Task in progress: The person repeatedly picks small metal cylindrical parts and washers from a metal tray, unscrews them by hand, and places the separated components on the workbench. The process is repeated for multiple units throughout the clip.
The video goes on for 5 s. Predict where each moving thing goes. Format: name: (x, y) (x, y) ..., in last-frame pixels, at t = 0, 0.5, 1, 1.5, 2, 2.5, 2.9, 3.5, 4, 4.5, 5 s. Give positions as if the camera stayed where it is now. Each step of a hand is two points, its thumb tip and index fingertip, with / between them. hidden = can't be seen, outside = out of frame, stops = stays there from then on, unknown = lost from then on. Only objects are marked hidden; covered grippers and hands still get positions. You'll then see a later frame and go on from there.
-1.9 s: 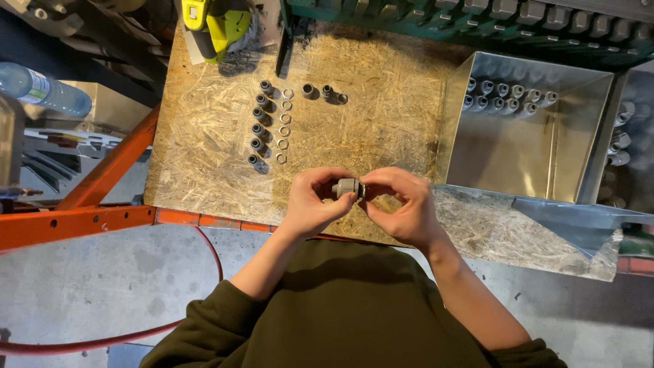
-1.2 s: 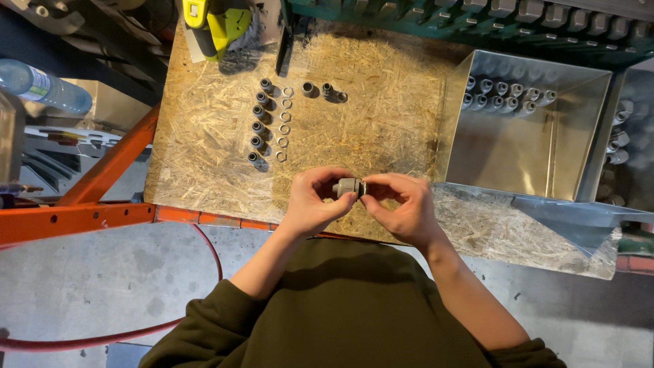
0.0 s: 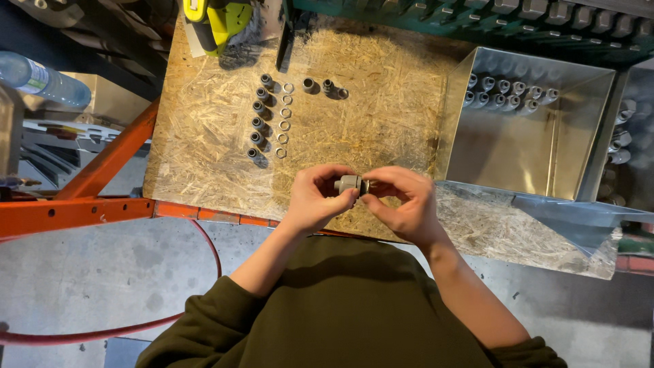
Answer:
gray plastic connector cap: (347, 184) (331, 174) (305, 191) (289, 187) (320, 170) (341, 181) stops
gray threaded connector body: (359, 186) (344, 177) (315, 192) (300, 187) (331, 171) (354, 183) stops
silver metal locknut: (367, 187) (370, 172) (343, 115) (341, 109) stops
left hand: (354, 192)/(352, 176) (341, 179)/(341, 170) (311, 195)/(305, 186) (298, 190)/(291, 180) (328, 182)/(318, 158) (349, 196)/(341, 166) stops
right hand: (362, 197)/(364, 175) (362, 179)/(363, 168) (338, 120)/(344, 111) (337, 115)/(344, 105) (336, 172)/(337, 167) (350, 187)/(356, 178) (350, 191)/(359, 177) (357, 181)/(358, 175) (356, 183)/(359, 173) (355, 187)/(359, 177) (355, 186)/(359, 181)

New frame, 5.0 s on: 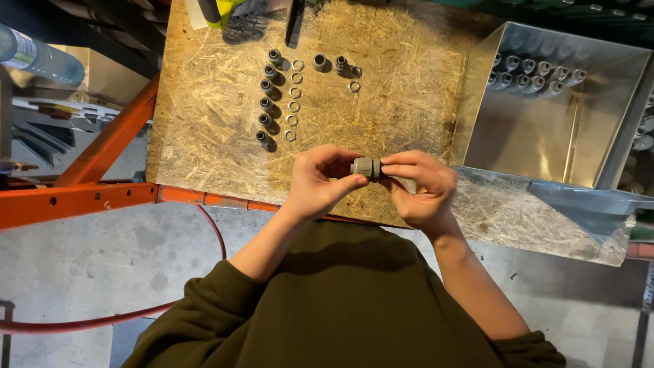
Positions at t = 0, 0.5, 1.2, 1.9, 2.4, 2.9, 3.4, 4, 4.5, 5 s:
gray plastic connector cap: (362, 167) (361, 166) (360, 165) (359, 164) (359, 164) (356, 165) (345, 152) (321, 144) (298, 155) (301, 143)
gray threaded connector body: (376, 170) (375, 168) (377, 167) (375, 165) (376, 167) (374, 168) (389, 151) (366, 123) (338, 83) (336, 83)
left hand: (369, 180)/(360, 155) (368, 178)/(360, 154) (369, 178)/(361, 151) (367, 176)/(360, 152) (367, 176)/(359, 153) (366, 176)/(358, 152) (355, 164)/(345, 138) (329, 153)/(318, 132) (307, 164)/(298, 144) (308, 153)/(299, 132)
right hand: (376, 174)/(381, 169) (375, 175)/(379, 170) (377, 172)/(382, 161) (375, 170)/(379, 159) (374, 173)/(382, 165) (376, 174)/(381, 165) (400, 159)/(402, 142) (359, 137)/(368, 116) (333, 93)/(340, 78) (334, 97)/(346, 79)

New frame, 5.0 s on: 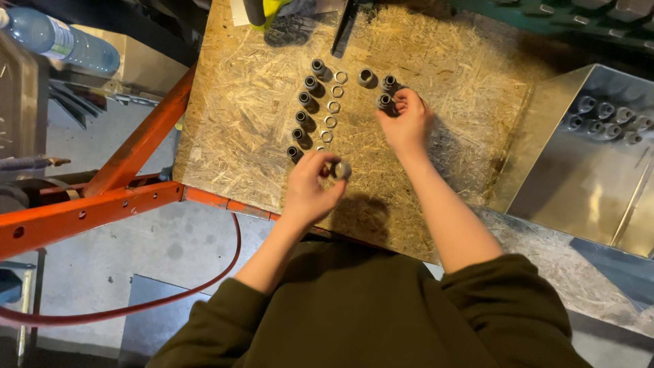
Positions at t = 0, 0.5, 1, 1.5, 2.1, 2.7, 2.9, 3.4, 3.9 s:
gray plastic connector cap: (340, 171) (366, 98) stops
gray connector with cap and locknut: (632, 138) (632, 138) (632, 138) (632, 138) (628, 146) (624, 154) (566, 182) (441, 225) (417, 238)
left hand: (345, 180)/(340, 158) (360, 112)/(361, 93) (360, 110)/(359, 93) (378, 184)/(377, 164) (377, 216)/(381, 203) (383, 211)/(387, 199) (405, 211)/(409, 195) (437, 232)/(436, 205) (415, 244)/(413, 219)
right hand: (379, 114)/(396, 98) (425, 186)/(433, 177) (446, 202)/(453, 193) (563, 167)/(575, 159) (583, 143)/(610, 129) (602, 153)/(640, 147) (553, 184)/(590, 176) (437, 238)/(453, 219) (421, 248)/(432, 234)

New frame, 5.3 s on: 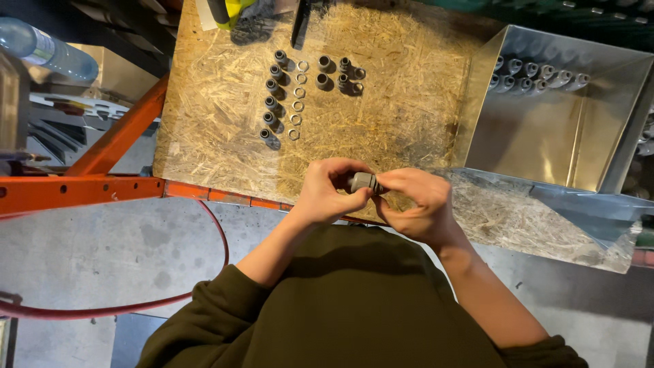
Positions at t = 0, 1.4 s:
left hand: (370, 193)/(369, 173) (365, 179)/(364, 164)
right hand: (371, 192)/(376, 183) (368, 183)/(373, 166)

